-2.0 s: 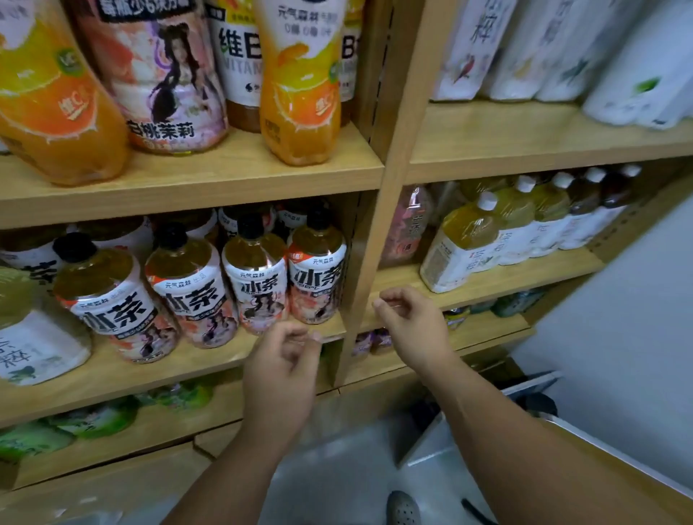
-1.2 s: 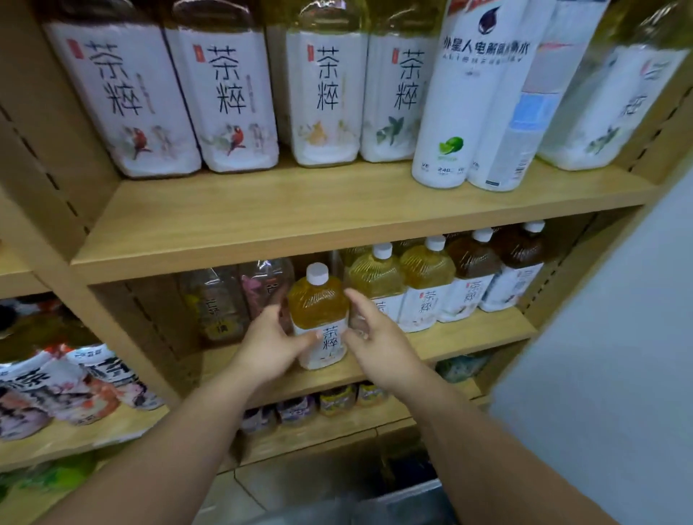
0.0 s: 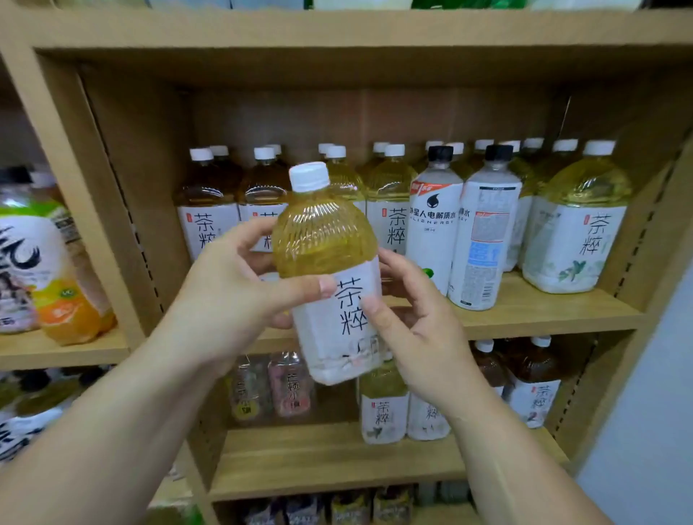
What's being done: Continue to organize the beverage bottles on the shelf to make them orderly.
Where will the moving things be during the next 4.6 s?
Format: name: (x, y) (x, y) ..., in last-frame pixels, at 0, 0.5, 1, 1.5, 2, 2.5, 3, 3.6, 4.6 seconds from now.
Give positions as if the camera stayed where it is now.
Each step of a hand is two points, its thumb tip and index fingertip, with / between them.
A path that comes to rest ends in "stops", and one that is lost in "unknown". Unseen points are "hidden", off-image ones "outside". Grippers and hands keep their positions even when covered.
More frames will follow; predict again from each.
yellow tea bottle with floral label: (329, 279) (350, 243) (346, 232) stops
left hand: (330, 292)/(311, 229) (351, 242)/(343, 206) (339, 268)/(326, 233) (330, 272)/(308, 237) (60, 350)/(54, 338) outside outside outside outside
right hand: (365, 296)/(370, 247) (356, 283)/(380, 228) (355, 276)/(374, 225) (351, 284)/(376, 240) (143, 334)/(147, 323) outside outside outside outside/(52, 450)

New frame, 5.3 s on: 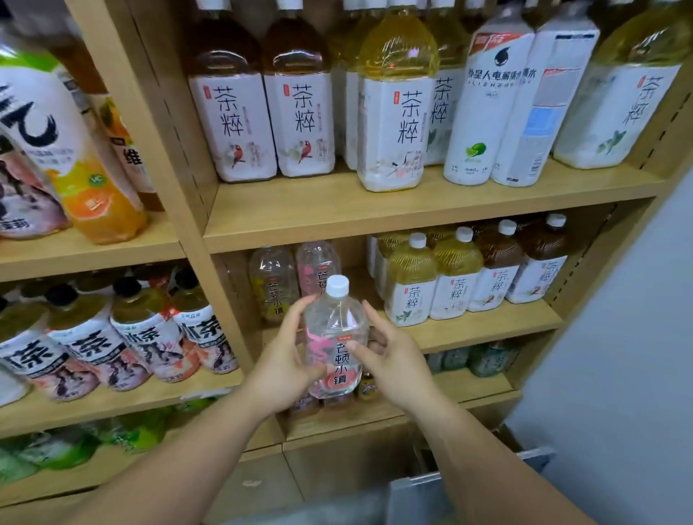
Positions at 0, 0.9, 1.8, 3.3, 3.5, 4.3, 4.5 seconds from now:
clear bottle with pink label: (335, 340) (320, 292) (376, 255) (376, 255) (376, 255) hidden hidden
white electrolyte bottle with lime picture: (487, 97) (487, 97) (489, 89) (235, 123) (230, 122) (282, 120) (282, 120)
white electrolyte bottle with blue panel: (545, 97) (545, 97) (548, 92) (337, 107) (319, 118) (330, 112) (330, 112)
left hand: (331, 370)/(322, 297) (322, 319)/(299, 268) (511, 145)/(474, 91) (274, 163)/(204, 105) (269, 163)/(196, 97) outside outside
right hand: (349, 347)/(366, 299) (332, 314)/(344, 289) (530, 143)/(575, 101) (323, 164)/(339, 118) (308, 168)/(327, 130) outside outside

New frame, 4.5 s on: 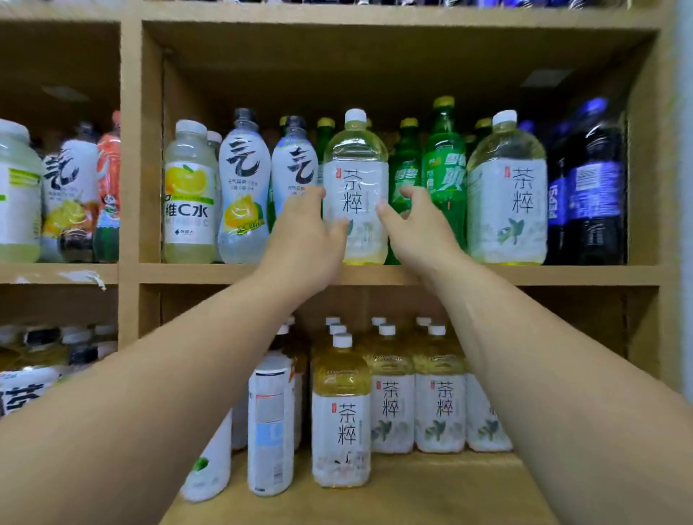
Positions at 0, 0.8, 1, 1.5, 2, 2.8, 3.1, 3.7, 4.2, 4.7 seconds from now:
green tea bottle with leaf label: (355, 189) (369, 185) (371, 185) (387, 176) (461, 397) (441, 418) (441, 415) (449, 406) (440, 398) (440, 398)
green tea bottle with leaf label: (506, 191) (506, 191) (502, 193) (524, 176) (591, 386) (515, 427) (509, 416) (507, 406) (505, 399) (505, 399)
left hand: (345, 214)/(336, 197) (379, 199)/(337, 166) (385, 200)/(348, 161) (401, 205)/(353, 143) (481, 449)/(424, 348) (456, 457)/(403, 385) (442, 449)/(409, 390) (450, 443)/(425, 395) (393, 500)/(379, 447) outside/(19, 524)
right hand: (377, 197)/(400, 184) (518, 162)/(551, 147) (510, 200)/(540, 182) (514, 205)/(564, 149) (578, 435)/(638, 350) (516, 462)/(549, 424) (512, 449)/(550, 416) (513, 444)/(562, 411) (429, 466)/(452, 431) (115, 518)/(139, 481)

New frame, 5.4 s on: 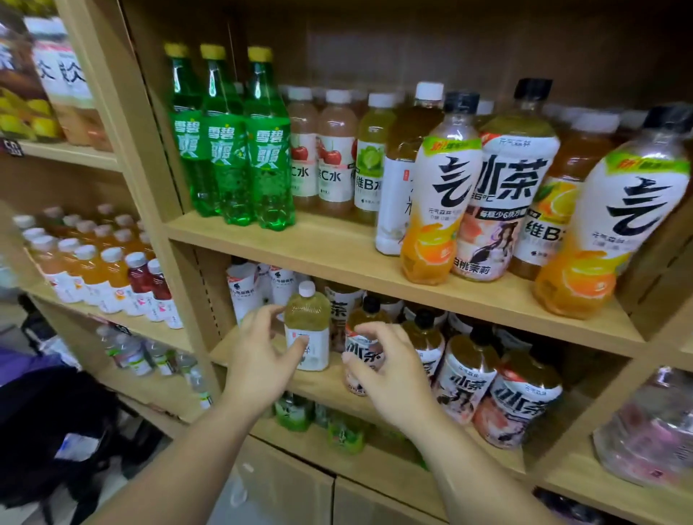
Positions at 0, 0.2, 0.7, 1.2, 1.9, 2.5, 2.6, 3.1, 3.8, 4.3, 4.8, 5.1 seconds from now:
green tea bottle with leaf label: (307, 327) (307, 327) (304, 325) (298, 331) (372, 392) outside outside outside outside outside outside outside
left hand: (304, 334)/(286, 307) (292, 335)/(273, 305) (300, 326)/(297, 290) (295, 341)/(299, 305) (363, 410)/(389, 351) outside outside outside outside outside outside outside
right hand: (344, 352)/(351, 329) (315, 334)/(323, 309) (299, 304)/(306, 318) (292, 309)/(300, 312) (396, 368)/(411, 350) outside outside outside outside outside outside outside

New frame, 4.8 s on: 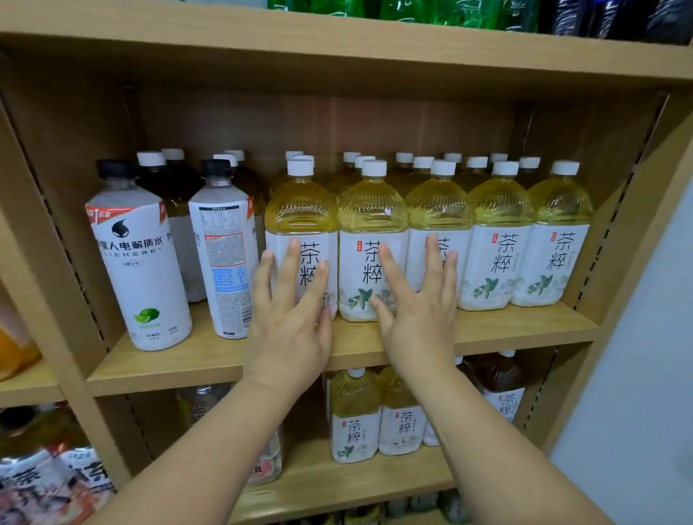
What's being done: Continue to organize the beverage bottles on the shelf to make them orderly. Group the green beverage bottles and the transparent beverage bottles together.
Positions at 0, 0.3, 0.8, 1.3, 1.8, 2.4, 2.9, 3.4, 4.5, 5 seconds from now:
left hand: (322, 308)/(315, 266) (321, 312)/(316, 267) (204, 415)/(192, 374) outside outside outside outside outside outside outside
right hand: (373, 297)/(386, 243) (376, 299)/(388, 243) (250, 375)/(269, 323) outside/(5, 423) outside outside outside outside outside outside

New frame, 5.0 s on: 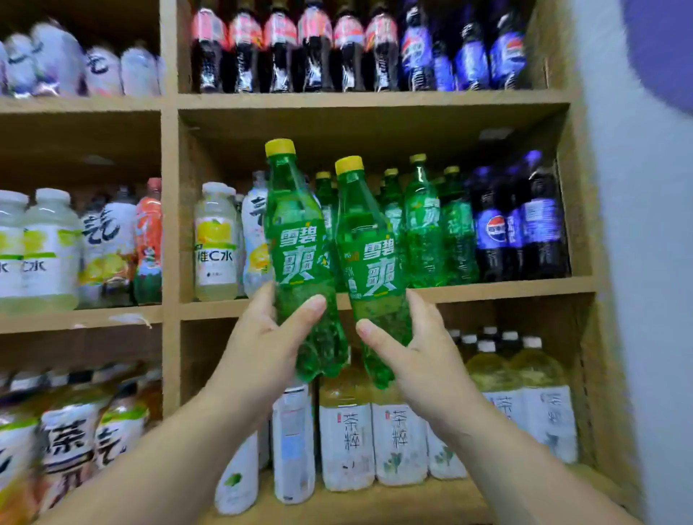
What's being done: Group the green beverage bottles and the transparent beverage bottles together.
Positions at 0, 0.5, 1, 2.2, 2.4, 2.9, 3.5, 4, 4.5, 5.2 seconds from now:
green Sprite bottle: (303, 260) (381, 211) (384, 225) (394, 225) stops
green Sprite bottle: (372, 271) (487, 205) (473, 215) (464, 221) (465, 221) (461, 220) (461, 220) (461, 220) (461, 220) hidden
pale blue sparkling water bottle: (258, 233) (258, 233) (258, 233) (258, 233) (258, 233) (258, 233) (258, 233) (264, 233) (267, 228) (53, 248)
pale blue sparkling water bottle: (304, 234) (304, 234) (304, 234) (304, 234) (304, 234) (304, 234) (304, 234) (307, 232) (311, 230) (194, 229)
left hand: (318, 302)/(312, 278) (409, 216)/(359, 215) (397, 237)/(360, 231) (404, 251)/(374, 231) (404, 254)/(374, 231) (393, 248)/(366, 224) (277, 286)/(255, 253) (277, 257)/(266, 257) (282, 251)/(270, 249) (69, 287)/(68, 271)
right hand: (364, 315)/(402, 270) (473, 228)/(500, 204) (459, 232)/(487, 216) (459, 250)/(479, 236) (463, 253)/(478, 239) (463, 248)/(486, 224) (297, 261)/(319, 235) (291, 261)/(312, 252) (294, 253)/(316, 253) (166, 259)/(184, 257)

